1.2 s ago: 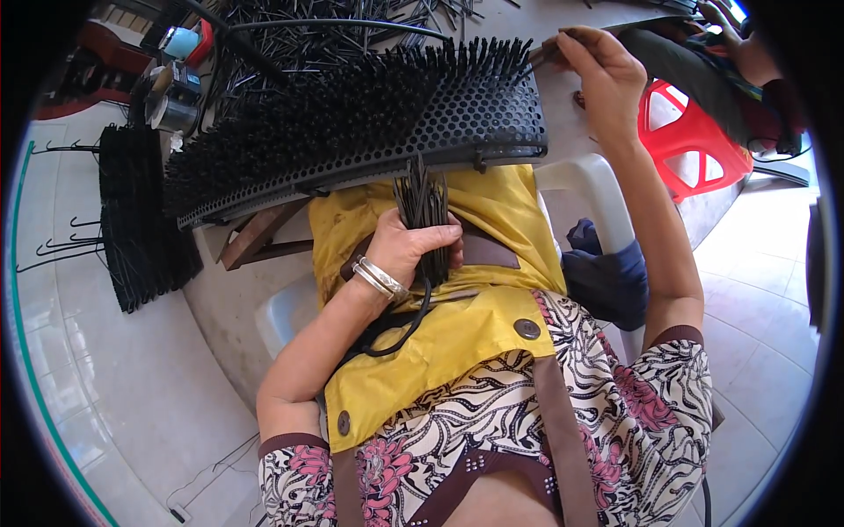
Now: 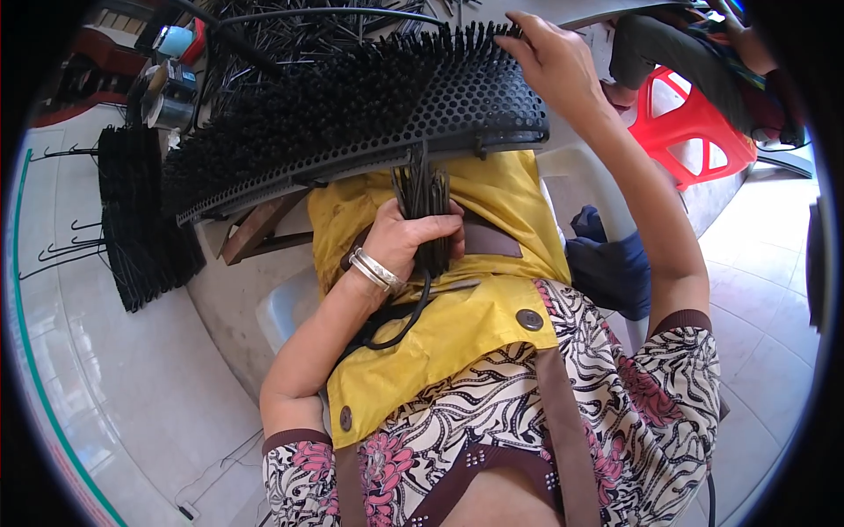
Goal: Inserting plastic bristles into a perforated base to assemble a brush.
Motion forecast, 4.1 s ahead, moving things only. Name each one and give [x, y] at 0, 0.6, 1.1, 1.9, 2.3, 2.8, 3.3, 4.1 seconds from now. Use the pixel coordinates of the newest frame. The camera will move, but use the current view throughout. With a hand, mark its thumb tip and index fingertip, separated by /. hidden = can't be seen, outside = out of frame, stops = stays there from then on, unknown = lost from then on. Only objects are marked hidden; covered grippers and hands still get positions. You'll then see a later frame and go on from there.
small bunch of black bristles: hidden [464, 190] [475, 203] [493, 199] [487, 197] [557, 90] [561, 34] [527, 51]
left hand: [456, 219]/[457, 214] [461, 225]/[463, 209] [464, 234]/[461, 210] [469, 235]/[461, 218] [468, 232]/[459, 217] [458, 226]/[451, 210] stops
right hand: [503, 45]/[511, 30] [464, 187]/[460, 182] [475, 187]/[472, 182] [512, 154]/[511, 153] [499, 158]/[495, 149] [567, 54]/[560, 43] [585, 16]/[594, 9] [525, 28]/[529, 20]

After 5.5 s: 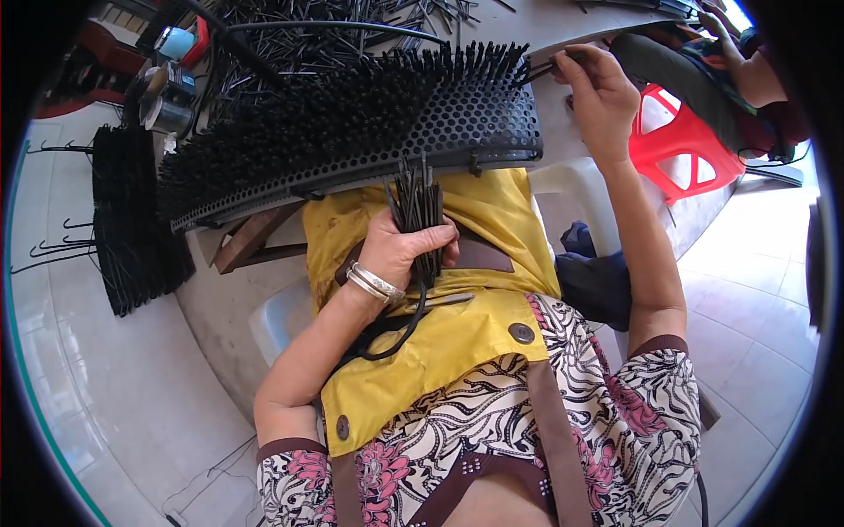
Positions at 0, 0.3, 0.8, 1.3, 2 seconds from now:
right hand: [564, 58]/[566, 49] [550, 63]/[551, 50] [532, 52]/[534, 43] [531, 59]/[526, 51] [446, 211]/[444, 205]

